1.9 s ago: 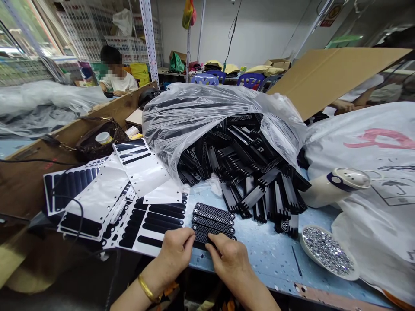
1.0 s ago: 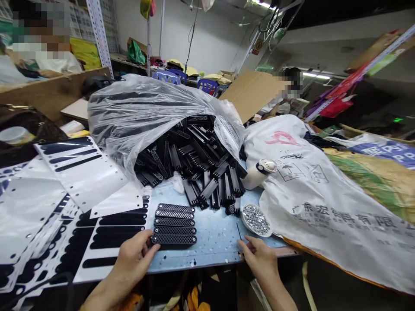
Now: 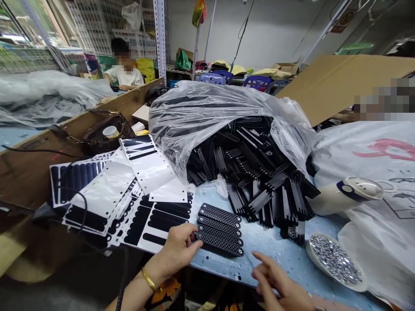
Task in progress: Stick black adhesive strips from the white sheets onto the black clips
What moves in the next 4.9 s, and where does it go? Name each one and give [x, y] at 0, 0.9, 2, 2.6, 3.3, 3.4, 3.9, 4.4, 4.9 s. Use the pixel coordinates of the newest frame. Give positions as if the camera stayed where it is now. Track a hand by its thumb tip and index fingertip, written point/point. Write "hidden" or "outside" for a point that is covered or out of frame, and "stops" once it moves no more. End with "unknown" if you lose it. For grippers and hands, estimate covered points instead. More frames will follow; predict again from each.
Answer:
thin black stick: hidden hidden hidden [233, 261] [285, 258] [285, 255] [289, 258] stops
black patterned clip: [218, 245] [208, 243] [218, 244] [220, 247] [222, 248] [223, 248] [223, 248] [220, 244] [220, 245]
left hand: [198, 242]/[200, 237] [198, 242]/[201, 237] [201, 240]/[204, 241] [203, 236]/[198, 233] [207, 235]/[198, 233] [208, 236]/[197, 233] [207, 235]/[199, 232] [201, 235]/[206, 240] [194, 240]/[206, 232]

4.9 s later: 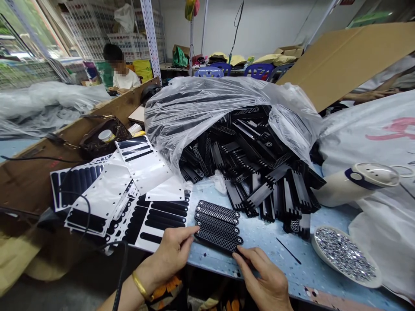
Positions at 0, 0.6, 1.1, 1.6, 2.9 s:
row of black patterned clips: [217, 217] [217, 217] [217, 217] [219, 219] [155, 226]
black patterned clip: [216, 242] [217, 241] [219, 244] [218, 242] [193, 244]
left hand: [190, 237]/[202, 229] [187, 239]/[197, 225] [192, 219]/[204, 207] [203, 203]/[203, 191] [133, 233]/[139, 250]
right hand: [238, 251]/[234, 249] [247, 249]/[244, 239] [248, 241]/[236, 230] [245, 218]/[236, 212] [168, 255]/[158, 244]

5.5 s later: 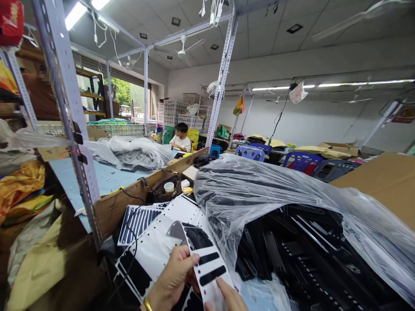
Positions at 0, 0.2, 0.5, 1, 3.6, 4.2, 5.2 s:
white sheet with a few black strips: [204, 263] [203, 265] [202, 279] [183, 262] [173, 268] stops
black adhesive strip: [213, 276] [207, 272] [203, 284] [193, 280] outside outside outside
left hand: [203, 251]/[203, 259] [206, 272]/[206, 285] [202, 293]/outside [200, 288]/[189, 309] outside outside outside

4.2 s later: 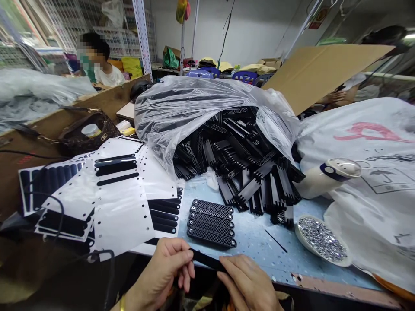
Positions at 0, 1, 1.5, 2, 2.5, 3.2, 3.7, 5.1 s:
black patterned clip: [211, 237] [211, 237] [211, 232] [206, 241] [207, 241] [204, 239] stops
black adhesive strip: [207, 260] [214, 244] [217, 237] [231, 239] [206, 234] [202, 233] [199, 232] [202, 231]
left hand: [198, 249]/[191, 267] [186, 242]/[186, 236] [189, 228]/[191, 229] [185, 237]/[183, 245] [187, 239]/[196, 228] [188, 237]/[194, 233] [188, 237]/[193, 232] [188, 227]/[190, 239]

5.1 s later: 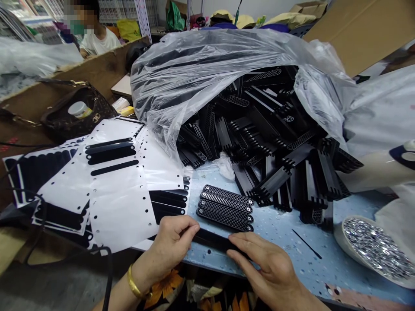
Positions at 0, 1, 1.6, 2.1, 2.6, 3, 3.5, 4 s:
black patterned clip: [217, 244] [218, 244] [218, 245] [224, 248] [223, 249] [229, 252] [213, 247] [213, 247]
white sheet with a few black strips: [119, 188] [119, 188] [119, 188] [119, 188] [119, 188] [119, 188] [119, 188] [127, 191]
black adhesive strip: [216, 240] [218, 241] [217, 241] [224, 245] [223, 245] [228, 249] [213, 245] [213, 245]
left hand: [196, 225]/[198, 238] [198, 226]/[198, 238] [198, 227]/[199, 237] [197, 227]/[197, 239] [196, 225]/[196, 239] [231, 241]/[216, 240] [142, 226]/[154, 220] [112, 217]/[108, 224]
right hand: [235, 244]/[223, 241] [239, 248]/[226, 239] [239, 249]/[228, 238] [298, 274]/[291, 271] [254, 245]/[250, 260] [245, 249]/[245, 258] unknown

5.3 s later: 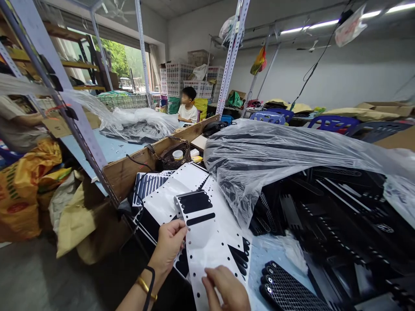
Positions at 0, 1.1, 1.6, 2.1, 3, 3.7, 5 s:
black patterned clip: [280, 301] [280, 301] [280, 301] [280, 301] outside outside outside
white sheet with a few black strips: [202, 240] [203, 223] [200, 231] stops
black adhesive strip: [198, 209] hidden outside outside outside outside outside
left hand: [191, 227]/[190, 233] [180, 213]/[177, 220] [259, 289]/[249, 303] [282, 306]/outside [264, 299]/[271, 294] [266, 305]/[276, 307] [265, 305]/[272, 306]

